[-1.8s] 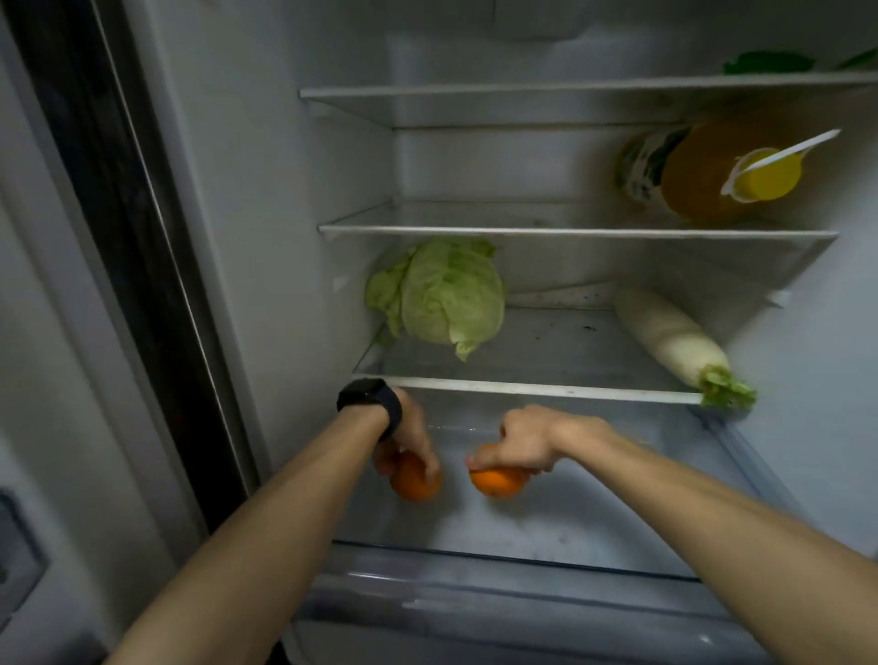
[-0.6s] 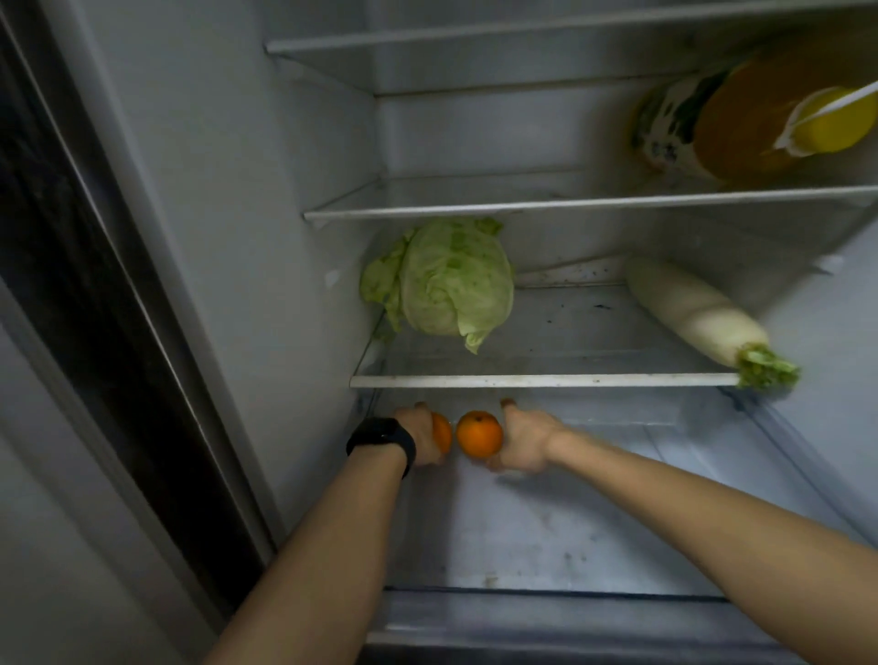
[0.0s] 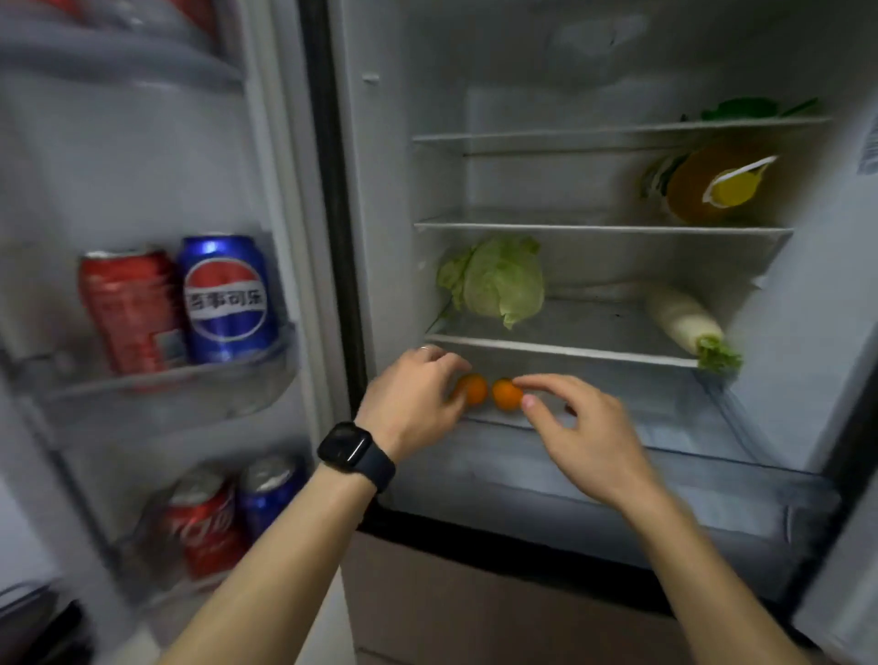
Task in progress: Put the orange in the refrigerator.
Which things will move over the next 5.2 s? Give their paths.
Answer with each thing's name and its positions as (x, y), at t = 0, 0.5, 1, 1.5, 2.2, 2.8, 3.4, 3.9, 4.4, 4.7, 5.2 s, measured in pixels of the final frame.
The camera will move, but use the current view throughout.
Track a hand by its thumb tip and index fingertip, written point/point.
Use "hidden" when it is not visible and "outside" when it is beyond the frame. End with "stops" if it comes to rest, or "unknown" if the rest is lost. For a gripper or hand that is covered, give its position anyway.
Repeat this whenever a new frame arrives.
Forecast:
orange: hidden hidden hidden hidden hidden hidden hidden outside outside outside (461, 386)
orange: hidden hidden outside outside outside outside hidden outside outside outside (580, 408)
left hand: (465, 390)/(468, 362) outside unknown
right hand: (524, 400)/(511, 383) outside unknown

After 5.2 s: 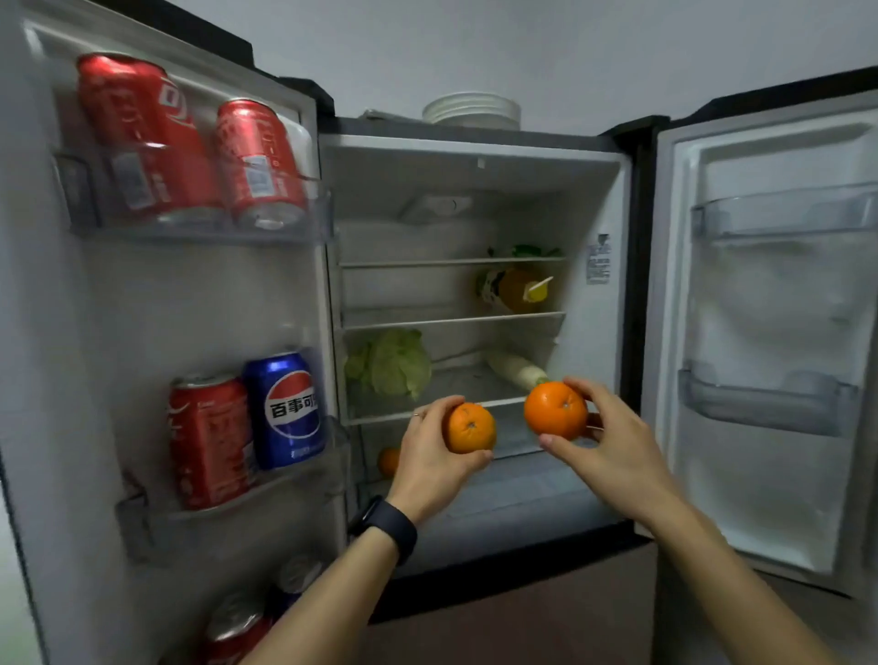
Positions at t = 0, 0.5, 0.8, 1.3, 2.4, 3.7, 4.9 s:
orange: (469, 428) (430, 408) (412, 447) (400, 473) (403, 477) hidden hidden
orange: (556, 411) (500, 394) (465, 436) (434, 465) stops
left hand: (491, 455)/(466, 397) (450, 422)/(421, 395) (426, 456)/(394, 446) (416, 470)/(396, 458) (415, 470)/(399, 461) unknown
right hand: (540, 444)/(560, 379) (496, 414)/(497, 374) (468, 446)/(462, 423) (438, 468)/(431, 450) (447, 439)/(447, 429) unknown

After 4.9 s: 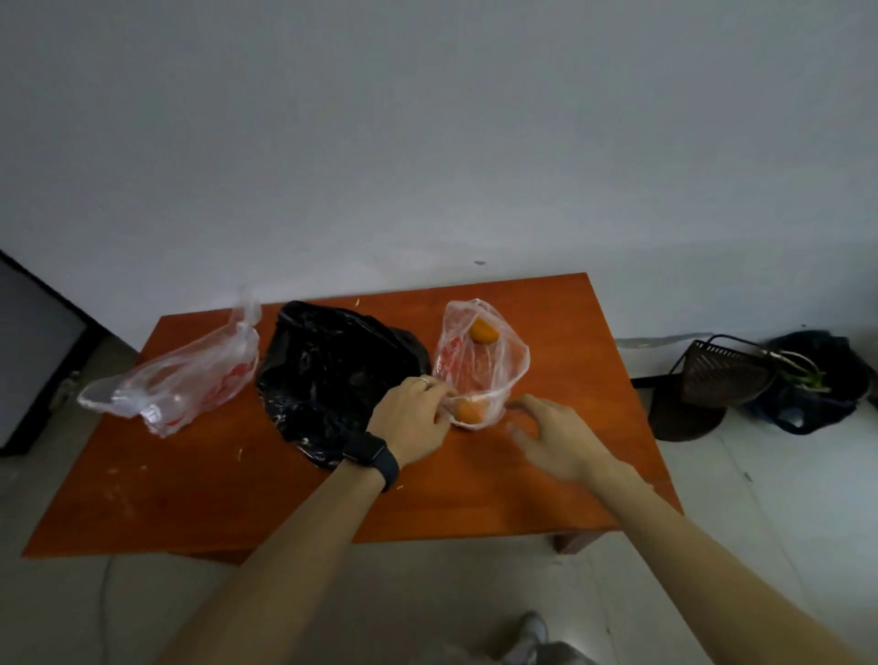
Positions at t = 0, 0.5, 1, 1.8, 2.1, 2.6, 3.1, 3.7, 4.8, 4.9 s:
orange: (483, 330) (483, 330) (487, 331) (468, 332) (468, 324) (491, 343) (817, 627) hidden hidden hidden
orange: (469, 409) (469, 409) (477, 411) (468, 401) (493, 383) (578, 426) outside hidden hidden hidden
left hand: (447, 404)/(453, 388) (460, 352)/(477, 347) (476, 333)/(502, 323) (465, 345)/(472, 325) (465, 337)/(477, 316) (491, 366)/(484, 336) outside/(855, 596) unknown
right hand: (508, 424)/(505, 408) (471, 378)/(466, 375) (465, 399)/(476, 392) (458, 403)/(472, 372) (473, 387)/(503, 358) (549, 427)/(594, 401) outside unknown

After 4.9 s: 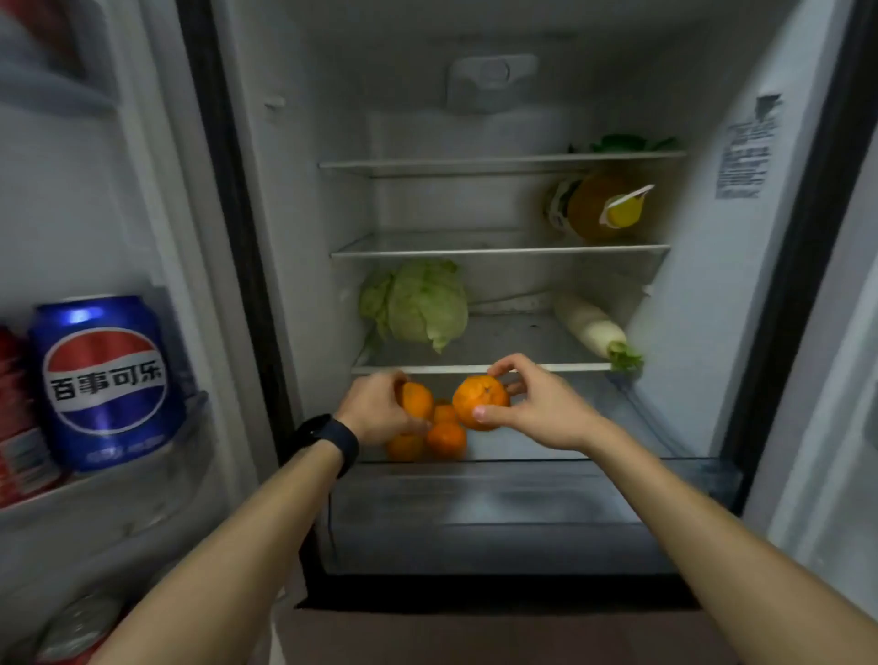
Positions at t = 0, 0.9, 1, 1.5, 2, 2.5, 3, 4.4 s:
orange: (413, 402) (403, 458) (402, 459) (401, 460) (401, 460) (403, 468) (403, 468) hidden
orange: (480, 402) (449, 467) (448, 467) (442, 465) (442, 463) (442, 463) hidden hidden
clear plastic refrigerator drawer: (528, 507) (528, 507) (528, 507) (528, 507) (528, 507) (528, 507) (515, 496) (486, 410)
left hand: (433, 426)/(408, 381) (402, 483)/(413, 447) (404, 483)/(413, 447) (399, 483)/(410, 446) (413, 454)/(408, 441) (463, 365)/(449, 342) (463, 374)/(451, 367) (457, 387)/(453, 363)
right hand: (473, 414)/(487, 375) (450, 489)/(454, 456) (449, 484)/(452, 452) (450, 484)/(432, 447) (447, 410)/(445, 392) (493, 457)/(510, 450) (489, 458)/(521, 448) (491, 400)/(505, 365)

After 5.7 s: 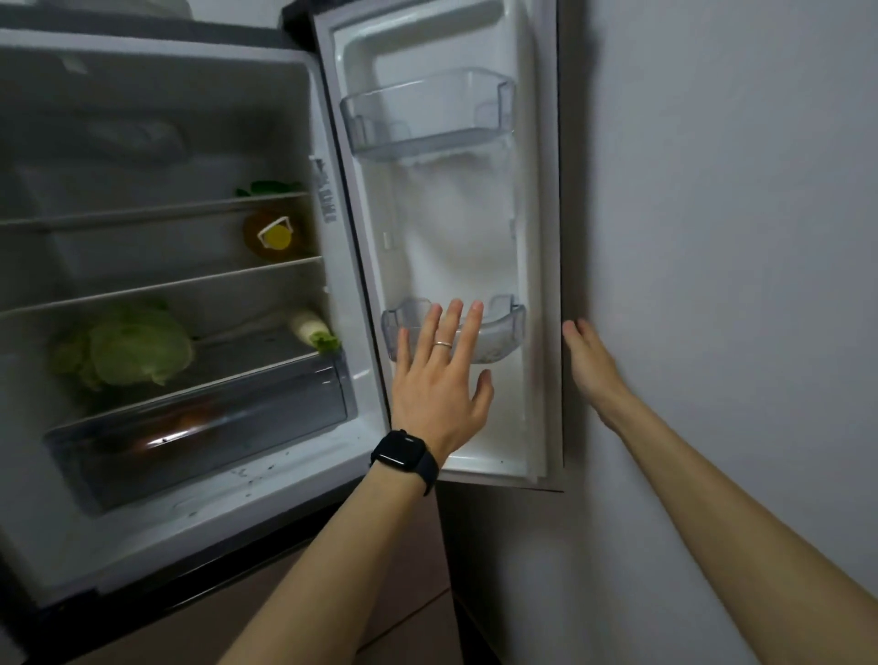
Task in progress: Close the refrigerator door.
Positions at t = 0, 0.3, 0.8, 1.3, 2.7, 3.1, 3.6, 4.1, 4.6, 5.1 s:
refrigerator door with empty racks: (446, 247) (445, 255) (388, 305) (306, 284) (270, 268) stops
left hand: (489, 369)/(473, 304) (478, 372)/(442, 313) (303, 402)/(257, 358) (260, 411)/(194, 372) outside unknown
right hand: (564, 325)/(574, 320) (535, 367)/(565, 342) (418, 507)/(460, 422) (280, 534)/(302, 449) (81, 651)/(55, 623) outside outside outside outside/(25, 536) (124, 526)/(190, 425)

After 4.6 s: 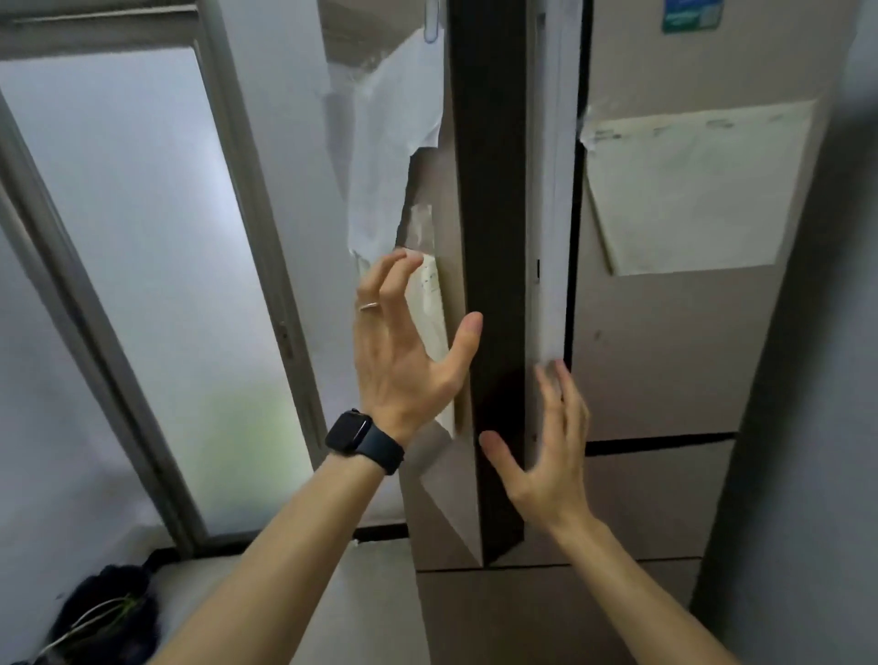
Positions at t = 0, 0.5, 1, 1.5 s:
refrigerator door with soda can racks: (432, 233) (457, 201) (456, 210) (460, 211)
left hand: (475, 315)/(420, 260) (579, 269)/(560, 199) (585, 253)/(559, 198) (591, 247)/(560, 198)
right hand: (482, 427)/(541, 361) (548, 381)/(586, 322) (555, 373)/(603, 310) (560, 362)/(600, 314)

